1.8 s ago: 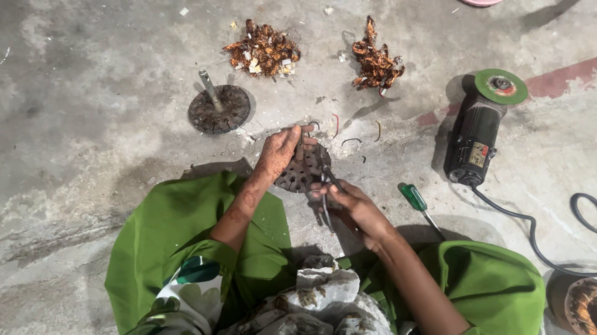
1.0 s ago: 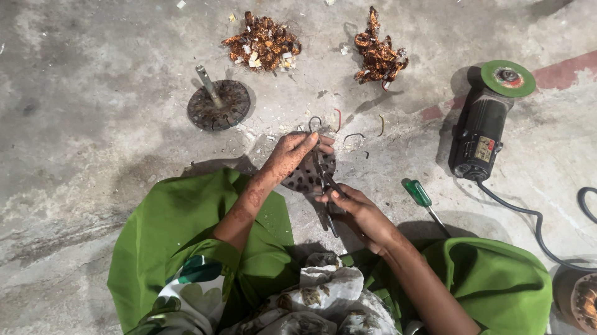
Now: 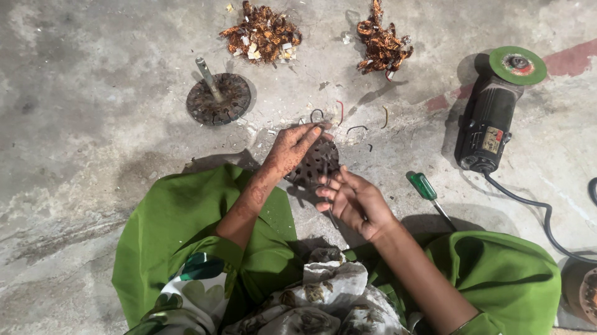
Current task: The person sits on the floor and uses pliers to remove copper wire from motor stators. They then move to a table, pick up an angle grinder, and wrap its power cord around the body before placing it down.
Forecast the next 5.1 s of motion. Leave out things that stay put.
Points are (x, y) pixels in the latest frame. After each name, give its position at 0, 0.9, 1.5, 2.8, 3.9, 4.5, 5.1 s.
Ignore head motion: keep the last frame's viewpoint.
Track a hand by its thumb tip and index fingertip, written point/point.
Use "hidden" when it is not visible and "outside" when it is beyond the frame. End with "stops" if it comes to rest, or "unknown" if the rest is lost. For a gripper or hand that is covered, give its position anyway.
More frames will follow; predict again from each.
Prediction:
dark slotted stator disc with rusty shaft: (312, 162) (315, 159) (304, 131) (314, 130) (322, 155) (368, 153) (366, 144)
slotted stator disc with silver shaft: (218, 100) (218, 100) (218, 100) (218, 100) (233, 104) (297, 141) (327, 152)
dark metal pliers: (328, 192) (319, 198) (386, 175) stops
left hand: (320, 131)/(328, 128) (298, 127)/(293, 133) (293, 118)/(281, 118) (286, 111)/(285, 119) (232, 87)/(237, 93) (260, 108)/(286, 123) (253, 106)/(293, 105)
right hand: (342, 166)/(335, 179) (321, 199)/(314, 211) (386, 191)/(392, 193) (318, 171)/(313, 139) (322, 149)/(323, 146) (407, 140)/(395, 137) (421, 126)/(401, 120)

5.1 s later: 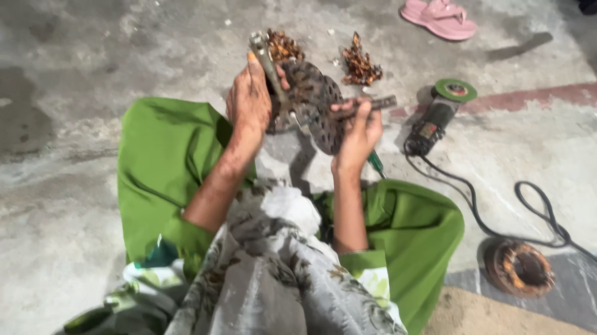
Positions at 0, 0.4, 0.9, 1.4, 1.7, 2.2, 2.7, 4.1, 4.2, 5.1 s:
dark slotted stator disc with rusty shaft: (329, 116) (328, 150) (317, 153) (320, 156) (318, 157) (319, 154) (315, 148) (230, 122) (229, 119) (225, 97)
slotted stator disc with silver shaft: (292, 95) (292, 126) (290, 125) (286, 125) (285, 129) (282, 131) (284, 131) (191, 123) (190, 121) (190, 98)
green-handled screwdriver: (379, 168) (379, 168) (379, 168) (379, 168) (380, 178) (357, 157) (360, 150) stops
small clump of copper wire: (360, 64) (360, 64) (360, 64) (360, 64) (360, 64) (360, 64) (360, 64) (371, 83) (373, 83) (287, 51)
large clump of copper wire with paper scraps: (283, 47) (283, 47) (283, 47) (283, 47) (283, 47) (283, 47) (283, 47) (283, 47) (283, 47) (276, 59)
left hand: (252, 58)/(281, 76) (289, 87)/(297, 107) (281, 88)/(299, 92) (320, 139)/(297, 105) (327, 147)/(292, 106) (328, 140)/(287, 107) (326, 134)/(287, 111) (225, 112)/(182, 111) (229, 110)/(185, 111) (294, 141)/(291, 119)
right hand: (366, 105)/(356, 104) (341, 126)/(340, 131) (328, 135)/(330, 137) (341, 160)/(349, 149) (376, 188)/(389, 171) (350, 167)/(356, 151) (362, 162)/(366, 159) (364, 100)/(383, 80) (371, 100)/(384, 84) (280, 76)/(290, 56)

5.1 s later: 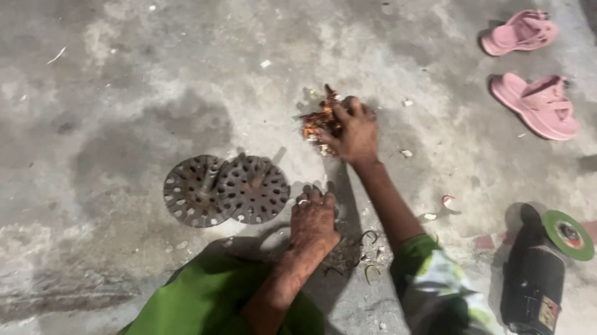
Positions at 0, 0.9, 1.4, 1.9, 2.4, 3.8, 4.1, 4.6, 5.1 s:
large clump of copper wire with paper scraps: (326, 127) (338, 121) (337, 125) (335, 127) (342, 128) stops
left hand: (330, 231)/(327, 198) (341, 228)/(338, 215) (345, 220)/(348, 204) (341, 212)/(338, 203) (356, 177)/(355, 167) outside/(363, 272) (408, 297)/(413, 209) (468, 241)/(462, 186) (279, 171)/(279, 139)
right hand: (317, 133)/(334, 107) (331, 147)/(353, 116) (324, 131)/(335, 97) (317, 136)/(334, 99) (396, 236)/(435, 197) outside outside outside (397, 235)/(400, 233)

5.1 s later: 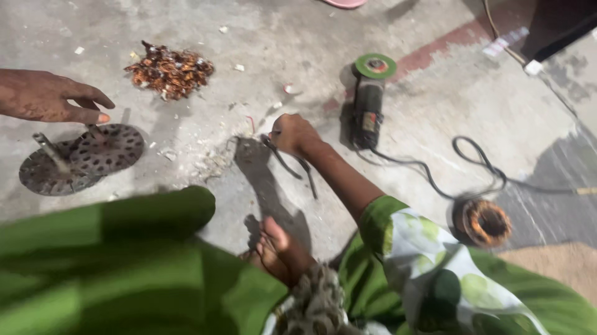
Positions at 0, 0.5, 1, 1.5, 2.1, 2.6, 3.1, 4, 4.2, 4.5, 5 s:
dark slotted stator disc with rusty shaft: (108, 149) (108, 149) (108, 149) (108, 149) (140, 145) (131, 144) hidden hidden hidden hidden hidden
slotted stator disc with silver shaft: (57, 169) (57, 169) (57, 169) (57, 169) (73, 173) (41, 140) hidden hidden hidden hidden hidden
left hand: (121, 124)/(121, 104) (56, 210)/(19, 190) (108, 331)/(89, 314) (127, 324)/(103, 303) (141, 314)/(119, 294) (125, 290)/(102, 272) unknown
right hand: (269, 135)/(275, 134) (215, 151)/(218, 145) (217, 123)/(217, 119) (101, 163)/(84, 139) (127, 180)/(97, 175) (87, 149)/(106, 152) unknown

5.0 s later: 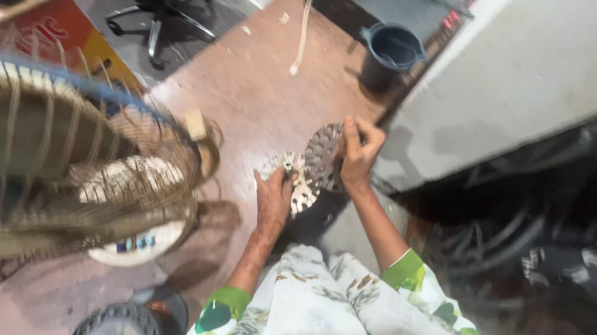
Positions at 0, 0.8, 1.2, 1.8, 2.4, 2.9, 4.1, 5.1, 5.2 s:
dark slotted stator disc with rusty shaft: (330, 158) (278, 82) (290, 42) (297, 41) (299, 32) hidden hidden hidden hidden
slotted stator disc with silver shaft: (289, 183) (244, 82) (260, 38) (266, 9) (264, 32) hidden hidden hidden hidden
left hand: (293, 176)/(289, 174) (253, 109)/(248, 98) (265, 68)/(256, 66) (280, 71)/(269, 42) (271, 134)/(258, 121) outside outside outside outside
right hand: (352, 117)/(348, 144) (278, 60)/(285, 81) (296, 16)/(299, 37) (299, 15)/(305, 26) (264, 152)/(259, 143) outside outside outside outside

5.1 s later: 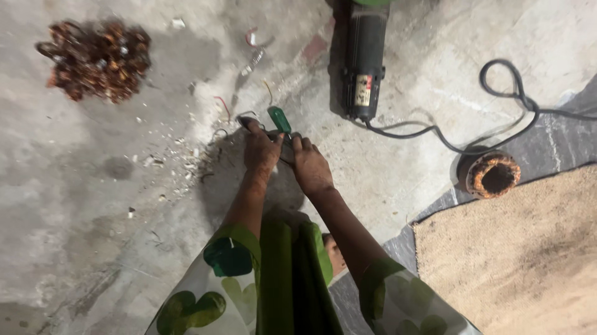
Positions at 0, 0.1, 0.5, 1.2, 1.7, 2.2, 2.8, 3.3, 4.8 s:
dark metal pliers: (264, 135) (264, 136) (271, 135) (264, 134) (256, 140) (183, 244) hidden hidden hidden
green-handled screwdriver: (287, 132) (288, 132) (280, 138) (270, 131) (266, 143) (192, 249) hidden hidden hidden
black angle grinder with green disc: (367, 51) (367, 51) (367, 51) (366, 52) (389, 54) (456, 147) hidden hidden hidden
left hand: (293, 115)/(255, 102) (291, 117)/(254, 103) (296, 119)/(250, 112) (281, 109)/(266, 97) (277, 123)/(260, 109) (210, 241)/(198, 240) unknown
right hand: (281, 151)/(285, 117) (285, 152)/(289, 126) (293, 146)/(291, 133) (329, 82)/(396, 43) (356, 90)/(393, 72) (418, 221)/(463, 176) unknown

